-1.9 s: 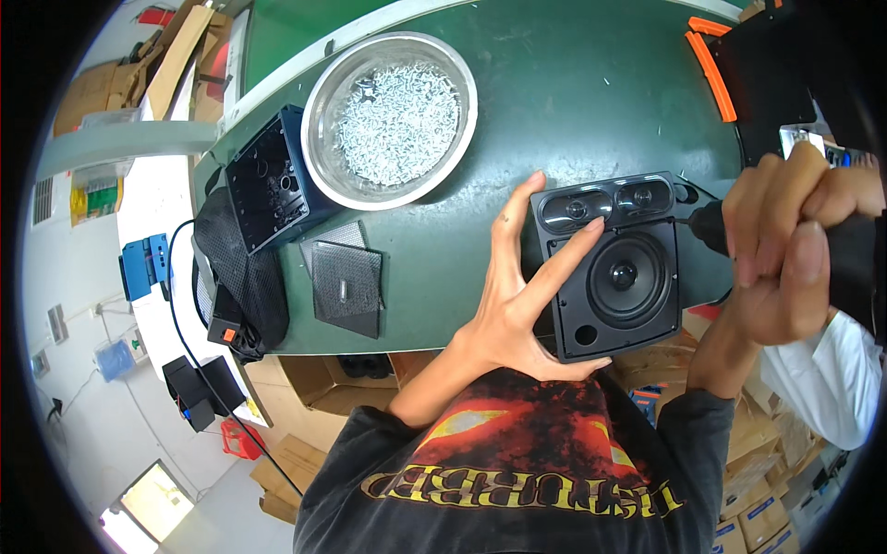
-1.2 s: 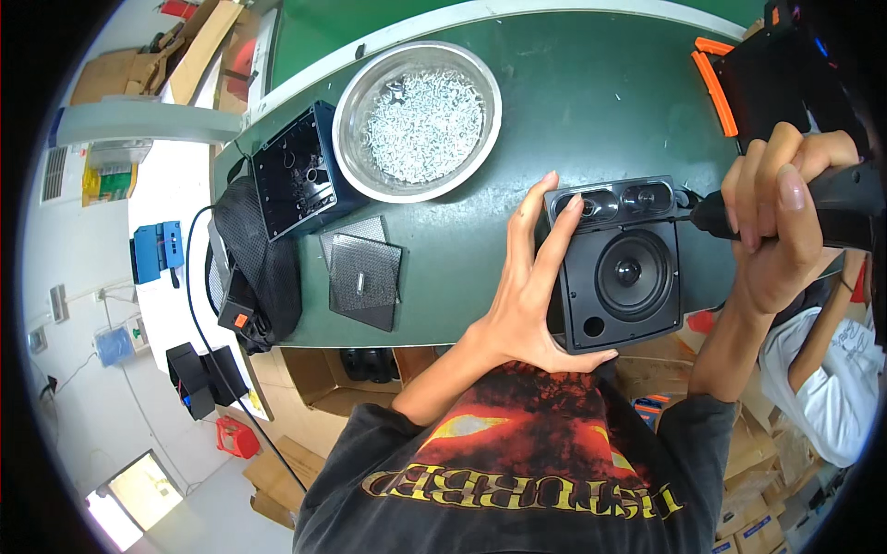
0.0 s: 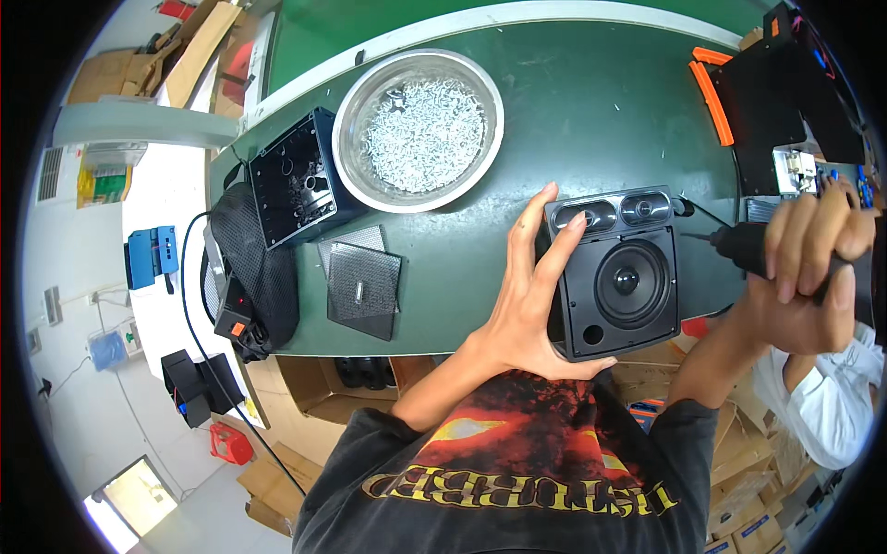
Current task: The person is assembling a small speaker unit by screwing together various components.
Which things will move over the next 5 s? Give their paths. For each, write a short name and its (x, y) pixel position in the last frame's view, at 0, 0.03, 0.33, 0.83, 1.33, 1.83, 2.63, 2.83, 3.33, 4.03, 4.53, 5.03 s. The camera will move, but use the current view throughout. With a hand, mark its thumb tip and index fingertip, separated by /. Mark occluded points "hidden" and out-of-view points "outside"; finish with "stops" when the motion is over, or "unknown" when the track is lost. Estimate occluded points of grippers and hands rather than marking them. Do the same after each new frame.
black electric screwdriver: (797, 258) (797, 256) (797, 222) (791, 244) (846, 279) (798, 279) (781, 268) (779, 295) (770, 333) (783, 321) (763, 280) (740, 190)
black speaker front panel with driver: (617, 273) (616, 272) (615, 274) (615, 271) (622, 270) (610, 285) stops
left hand: (608, 354)/(583, 213) (608, 354)/(583, 214) (608, 356)/(583, 217) (608, 353)/(587, 217) (602, 337)/(550, 185) (596, 360)/(540, 214) (601, 364)/(541, 219) (602, 364)/(541, 219) (604, 359)/(549, 223) (607, 362)/(538, 219) (605, 365)/(544, 222) (605, 357)/(551, 221)
right hand: (840, 293)/(851, 247) (834, 284)/(844, 239) (805, 208)/(807, 202) (815, 224)/(811, 218) (865, 270)/(852, 238) unknown

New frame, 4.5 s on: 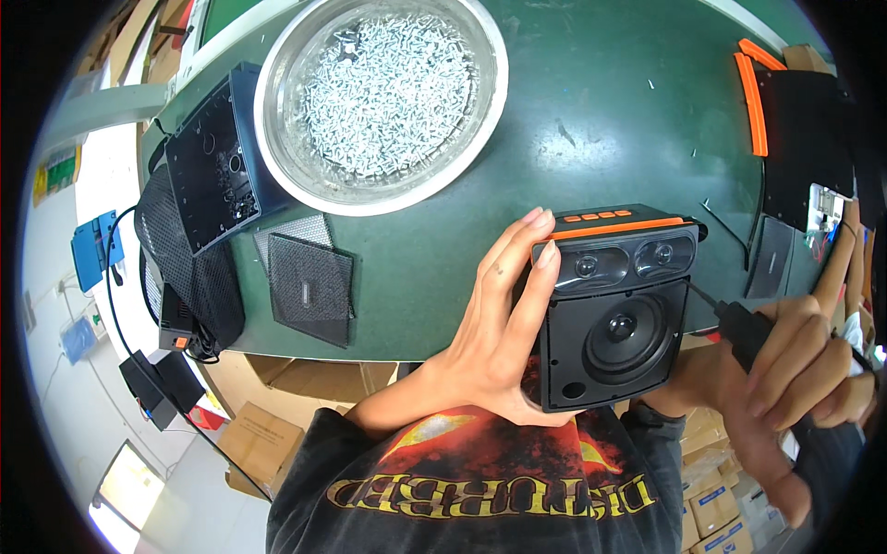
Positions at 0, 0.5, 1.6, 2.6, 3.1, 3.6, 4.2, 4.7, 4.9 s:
black electric screwdriver: (797, 395) (827, 311) (806, 369) (798, 403) (811, 373) (804, 366) (822, 326) hidden hidden
black speaker front panel with driver: (617, 319) (618, 317) (619, 314) (620, 314) (623, 313) (623, 313) (616, 305) (626, 283) (615, 269)
black speaker housing with orange buttons: (599, 301) (599, 302) (600, 303) (598, 304) (590, 306) (587, 310) (577, 324) (574, 330) (564, 320)
left hand: (593, 391)/(551, 239) (595, 384)/(562, 241) (594, 385)/(559, 238) (598, 384)/(562, 239) (599, 384)/(561, 238) (594, 384)/(565, 243) (587, 384)/(569, 247) (572, 365)/(551, 203) (562, 346)/(534, 185)

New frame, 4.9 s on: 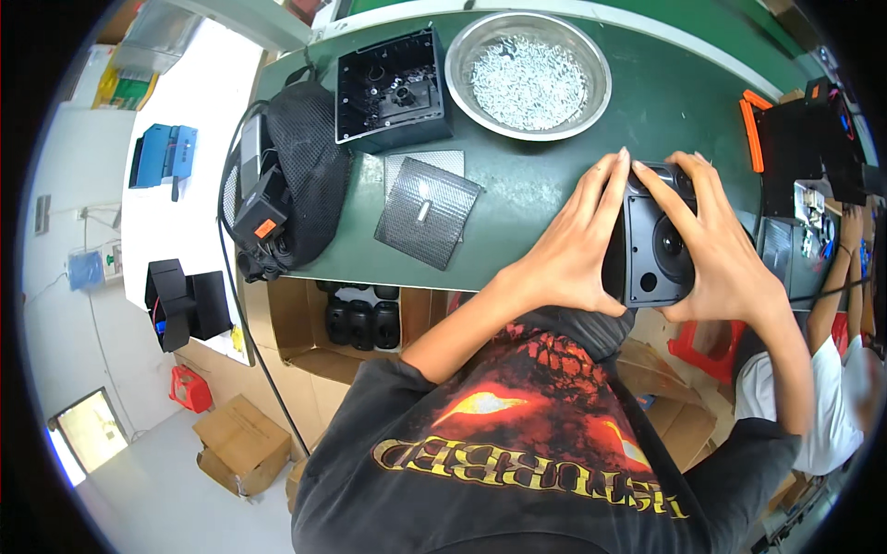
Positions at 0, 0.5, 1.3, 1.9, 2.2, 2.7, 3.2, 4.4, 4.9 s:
black speaker front panel with driver: (661, 238) (753, 210) (713, 194) stops
black speaker housing with orange buttons: (638, 242) (656, 237) (650, 244) (653, 239) (649, 240) (649, 249) (734, 332) (652, 231) (660, 226)
orange plastic strip: hidden (654, 168) (673, 157) (691, 76) (756, 100) (727, 106) (740, 139) (737, 130) (737, 130)
left hand: (621, 301)/(620, 152) (621, 303)/(596, 147) (697, 177)/(662, 143) (713, 115)/(672, 89) (726, 132)/(729, 119) (736, 142)/(755, 139) (739, 145)/(756, 132) (614, 236)/(592, 168) (627, 231)/(605, 166)
right hand: (676, 294)/(651, 173) (763, 252)/(745, 150) (740, 234)/(763, 225) (602, 294)/(639, 290) (655, 266)/(657, 258) (633, 273)/(645, 264) (826, 252)/(861, 282) unknown

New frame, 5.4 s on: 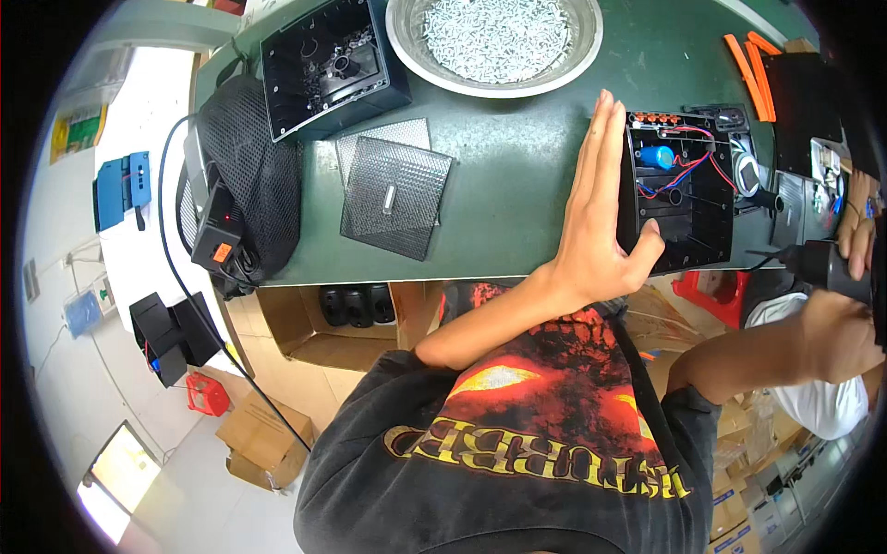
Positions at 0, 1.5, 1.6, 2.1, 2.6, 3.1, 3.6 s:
black electric screwdriver: hidden (773, 156) (771, 150) (779, 154) (831, 158) (800, 144) (805, 160)
black speaker housing with orange buttons: (676, 194) (673, 197) (673, 197) (673, 199) (645, 212) (673, 195) (677, 194)

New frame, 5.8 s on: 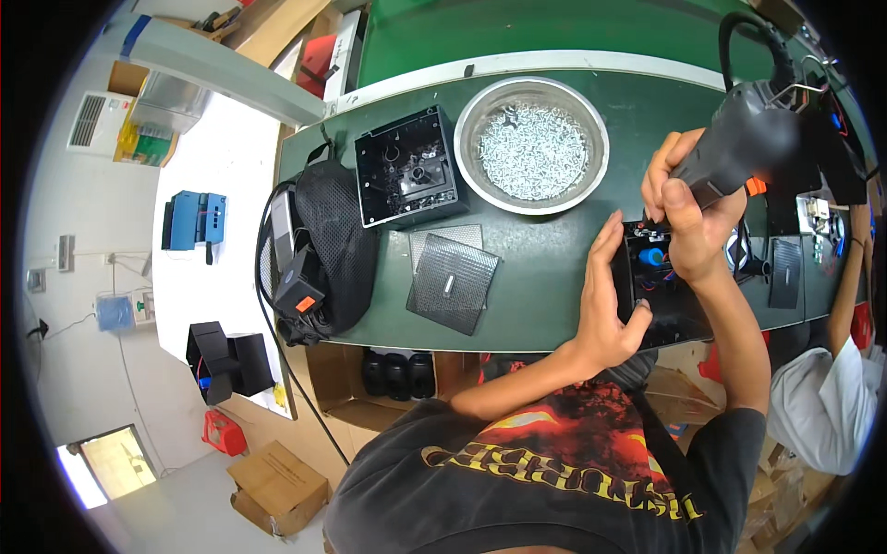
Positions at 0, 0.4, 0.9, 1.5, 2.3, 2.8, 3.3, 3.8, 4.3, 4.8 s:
black electric screwdriver: (723, 155) (740, 182) (747, 214) (734, 221) (769, 224) (831, 199) (825, 201) (825, 220) (784, 228) (770, 223)
left hand: (638, 301)/(617, 222) (640, 303)/(619, 223) (647, 313)/(625, 228) (648, 319)/(624, 229) (642, 318)/(616, 229) (637, 311)/(593, 226) (633, 312)/(590, 226) (639, 312)/(599, 225) (635, 323)/(614, 232) (635, 323)/(613, 233)
right hand: (659, 187)/(670, 152) (691, 208)/(696, 163) (750, 279)/(731, 195) (752, 333)/(737, 196) (826, 331)/(803, 194) (864, 275)/(822, 173) (856, 271)/(821, 178) (855, 289)/(829, 198) (863, 275)/(831, 195) (835, 267)/(801, 180)

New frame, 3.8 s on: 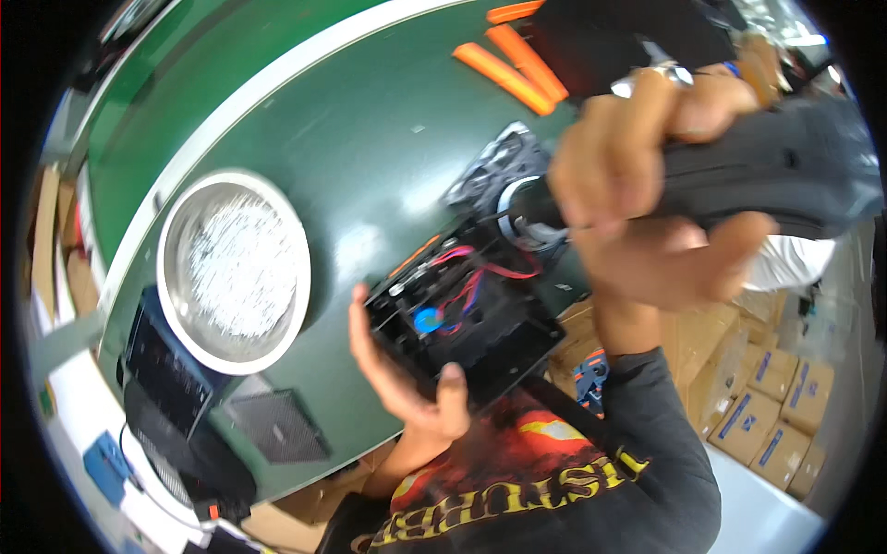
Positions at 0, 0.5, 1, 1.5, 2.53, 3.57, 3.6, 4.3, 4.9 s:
black electric screwdriver: (707, 173) (614, 183) (583, 200) (665, 173) (574, 216) (583, 211) (578, 208) (574, 79) (612, 81)
black speaker housing with orange buttons: (464, 319) (468, 314) (466, 311) (463, 321) (457, 310) (459, 314) (459, 315) (475, 308) (471, 297)
left hand: (456, 364)/(354, 299) (464, 366)/(374, 298) (464, 367)/(374, 299) (454, 367)/(350, 305) (470, 364)/(377, 292) (477, 363)/(386, 288) (477, 362)/(385, 287) (483, 330)/(377, 274) (470, 311)/(370, 265)
right hand: (789, 285)/(710, 130) (800, 242)/(711, 117) (744, 263)/(632, 112) (571, 362)/(536, 165) (697, 352)/(621, 171) (683, 354)/(601, 166) (682, 346)/(591, 157) (639, 101)/(560, 66) (694, 47)/(639, 26)

